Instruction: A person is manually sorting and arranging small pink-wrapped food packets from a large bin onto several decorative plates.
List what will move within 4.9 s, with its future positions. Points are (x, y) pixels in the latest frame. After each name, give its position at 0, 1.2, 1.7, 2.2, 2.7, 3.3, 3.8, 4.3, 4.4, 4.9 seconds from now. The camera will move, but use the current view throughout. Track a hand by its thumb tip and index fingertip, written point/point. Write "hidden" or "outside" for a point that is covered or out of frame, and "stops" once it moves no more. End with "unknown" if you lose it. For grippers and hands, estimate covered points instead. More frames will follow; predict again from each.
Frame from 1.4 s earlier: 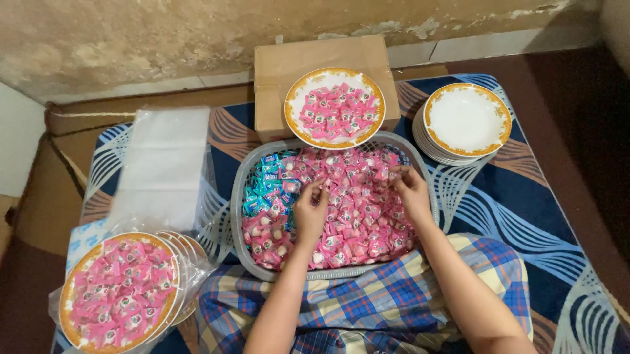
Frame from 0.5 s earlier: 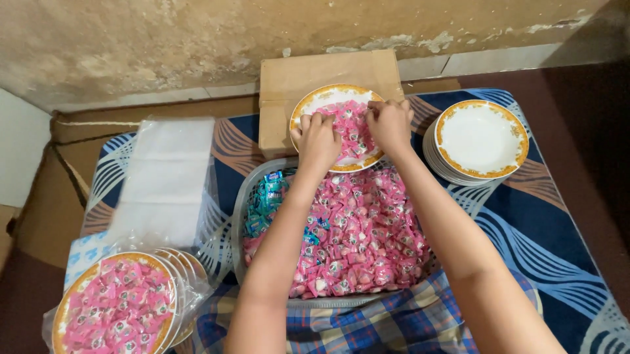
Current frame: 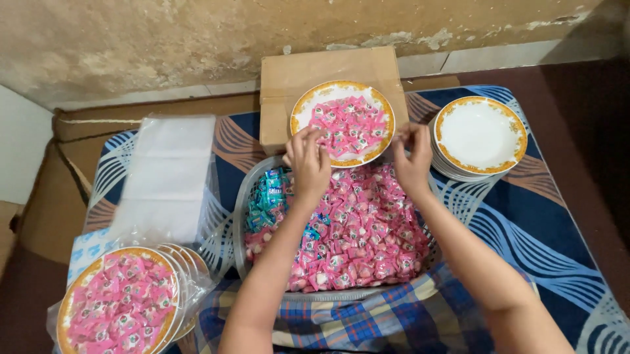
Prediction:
pink-wrapped candy: hidden (334, 217) (332, 214) (321, 184) (335, 123) hidden hidden hidden hidden hidden
pink-wrapped candy: hidden (377, 217) (377, 205) (376, 121) hidden hidden hidden hidden hidden hidden
pink-wrapped candy: hidden hidden hidden hidden hidden hidden (346, 227) (328, 208) stops
pink-wrapped candy: hidden hidden hidden hidden hidden hidden (379, 214) (384, 204) stops
left hand: (323, 150)/(324, 134) (339, 226)/(335, 208) (335, 216)/(336, 209) (318, 191)/(318, 181) (336, 137)/(342, 124) (336, 201)/(335, 185) (346, 235)/(351, 224) (332, 213)/(332, 197) stops
right hand: (398, 137)/(401, 131) (373, 229)/(373, 209) (378, 207)/(376, 202) (378, 131)/(376, 116) (398, 145)/(395, 142) (371, 217)/(373, 194) (374, 220)/(376, 209) (378, 211)/(379, 200) (377, 213)/(375, 200) (379, 205)/(375, 203)

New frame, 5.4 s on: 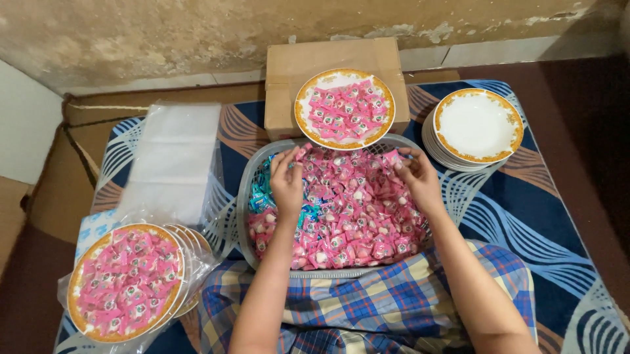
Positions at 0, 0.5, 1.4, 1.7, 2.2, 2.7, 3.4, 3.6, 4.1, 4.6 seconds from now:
pink-wrapped candy: (301, 153) (334, 101) hidden hidden hidden hidden hidden hidden hidden hidden
pink-wrapped candy: (392, 159) (364, 109) hidden hidden hidden hidden hidden hidden hidden hidden
pink-wrapped candy: hidden hidden hidden hidden (345, 216) (329, 198) (326, 194) (328, 196) (328, 195) (331, 180)
pink-wrapped candy: hidden hidden hidden hidden (370, 208) (385, 190) (384, 191) (386, 186) (354, 122) hidden
left hand: (299, 164)/(296, 149) (336, 112)/(339, 102) (300, 143)/(296, 134) (333, 191)/(326, 180) (346, 223)/(353, 214) (324, 195)/(332, 183) (336, 205)/(331, 182) (336, 202)/(335, 187) (335, 209)/(333, 185) (333, 186)/(334, 183)
right hand: (394, 166)/(400, 148) (366, 112)/(365, 106) (389, 153)/(395, 141) (383, 192)/(386, 173) (373, 223)/(369, 208) (388, 190)/(385, 182) (382, 195)/(381, 190) (381, 189)/(383, 182) (349, 139)/(350, 123) (380, 171)/(377, 154)

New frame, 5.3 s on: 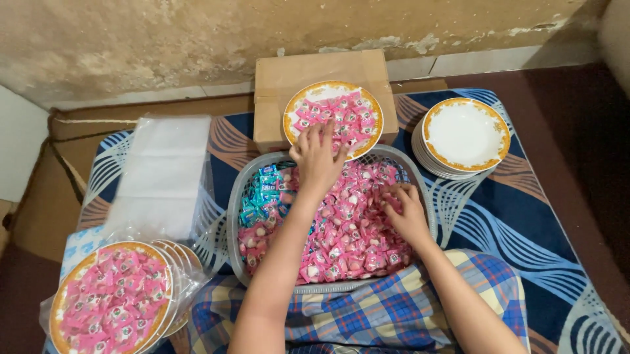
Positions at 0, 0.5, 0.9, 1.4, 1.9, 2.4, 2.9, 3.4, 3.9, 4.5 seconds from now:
pink-wrapped candy: hidden hidden (331, 208) (323, 202) (321, 203) (319, 206) (316, 205) (330, 137) hidden hidden
pink-wrapped candy: hidden hidden (367, 216) (387, 197) (386, 197) (376, 160) (361, 131) hidden hidden hidden
left hand: (346, 145)/(332, 120) (343, 221)/(337, 200) (336, 223)/(338, 200) (320, 208)/(324, 194) (322, 210)/(316, 191) (326, 211)/(322, 198) (321, 208)/(320, 200) (334, 149)/(338, 143) (337, 221)/(334, 206) (331, 225)/(337, 219)
right hand: (383, 203)/(386, 192) (372, 221)/(366, 202) (368, 227)/(363, 214) (387, 193)/(387, 184) (387, 197)/(389, 185) (394, 178)/(382, 162) (375, 147)/(358, 131) (399, 189)/(386, 173) (399, 194)/(390, 183) (373, 221)/(365, 209)

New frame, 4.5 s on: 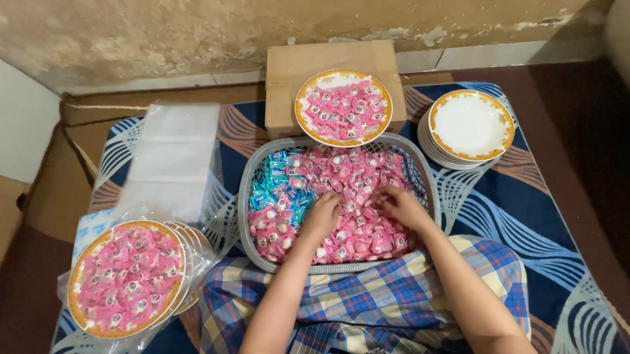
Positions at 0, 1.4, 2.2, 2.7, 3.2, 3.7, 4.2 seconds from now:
pink-wrapped candy: (340, 201) (303, 127) hidden hidden hidden hidden hidden
pink-wrapped candy: (377, 200) (374, 126) hidden hidden hidden hidden hidden
pink-wrapped candy: hidden hidden hidden hidden (339, 199) (329, 179) (326, 126)
pink-wrapped candy: hidden hidden hidden hidden (373, 201) (384, 181) (370, 123)
left hand: (340, 209)/(346, 203) (302, 134)/(305, 128) (332, 182)/(328, 176) (343, 207)/(339, 198) (340, 209)/(342, 198) (328, 182)/(325, 170) (328, 133)/(329, 124)
right hand: (380, 205)/(373, 194) (376, 129)/(373, 118) (383, 188)/(385, 192) (392, 189)/(394, 194) (381, 205)/(376, 196) (392, 181)/(388, 176) (367, 128)/(365, 121)

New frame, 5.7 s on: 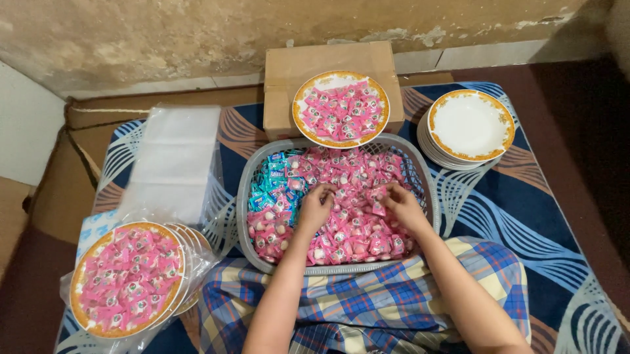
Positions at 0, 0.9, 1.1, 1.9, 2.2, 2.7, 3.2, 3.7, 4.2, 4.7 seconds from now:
pink-wrapped candy: (331, 195) (327, 189) (342, 179) (327, 102) hidden hidden hidden hidden hidden hidden
pink-wrapped candy: (382, 195) (394, 163) (380, 131) (355, 100) hidden hidden hidden hidden hidden hidden
pink-wrapped candy: hidden hidden hidden hidden hidden hidden hidden (333, 196) (329, 196) (321, 175)
pink-wrapped candy: hidden hidden hidden hidden hidden hidden hidden (387, 199) (393, 190) (396, 158)
left hand: (334, 196)/(337, 190) (329, 195)/(329, 186) (339, 183)/(344, 180) (336, 115)/(330, 103) (338, 115)/(326, 96) (342, 170)/(340, 159) (356, 227)/(357, 208) (336, 208)/(335, 189) (331, 206)/(328, 185) (322, 181)/(322, 169)
right hand: (379, 198)/(379, 191) (389, 165)/(394, 154) (385, 138)/(381, 127) (357, 110)/(350, 96) (359, 113)/(352, 95) (396, 160)/(400, 148) (371, 228)/(369, 196) (385, 206)/(381, 187) (389, 193)/(387, 179) (405, 167)/(397, 151)

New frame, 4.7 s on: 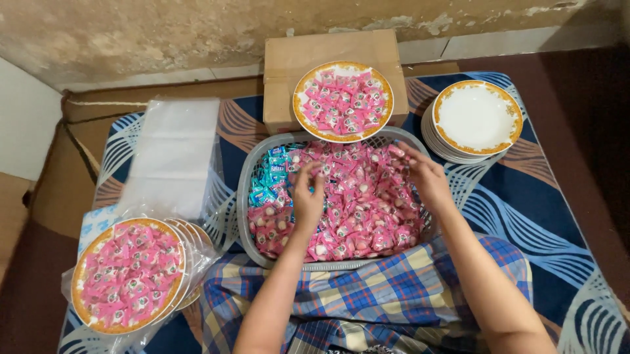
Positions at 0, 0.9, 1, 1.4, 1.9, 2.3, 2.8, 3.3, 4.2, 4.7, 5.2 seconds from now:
pink-wrapped candy: (321, 170) (332, 89) (334, 88) (332, 88) hidden hidden hidden hidden hidden hidden hidden
pink-wrapped candy: (398, 152) (370, 94) (365, 93) (374, 96) hidden hidden hidden hidden hidden hidden hidden
pink-wrapped candy: hidden hidden hidden hidden hidden hidden (330, 192) (338, 190) (334, 113) (344, 83) (335, 80)
pink-wrapped candy: hidden hidden hidden hidden hidden hidden (388, 194) (381, 188) (375, 124) (367, 102) (371, 104)
left hand: (322, 176)/(322, 164) (333, 93)/(335, 86) (334, 92)/(333, 85) (325, 96)/(338, 88) (349, 215)/(356, 201) (352, 215)/(355, 204) (331, 201)/(332, 177) (340, 195)/(333, 179) (336, 118)/(340, 106) (342, 95)/(348, 84) (336, 89)/(339, 87)
right hand: (407, 161)/(399, 145) (368, 97)/(365, 92) (368, 97)/(363, 90) (374, 106)/(371, 91) (392, 186)/(393, 173) (372, 215)/(365, 200) (390, 185)/(383, 178) (380, 193)/(379, 180) (375, 125)/(376, 118) (368, 109)/(364, 99) (372, 116)/(366, 99)

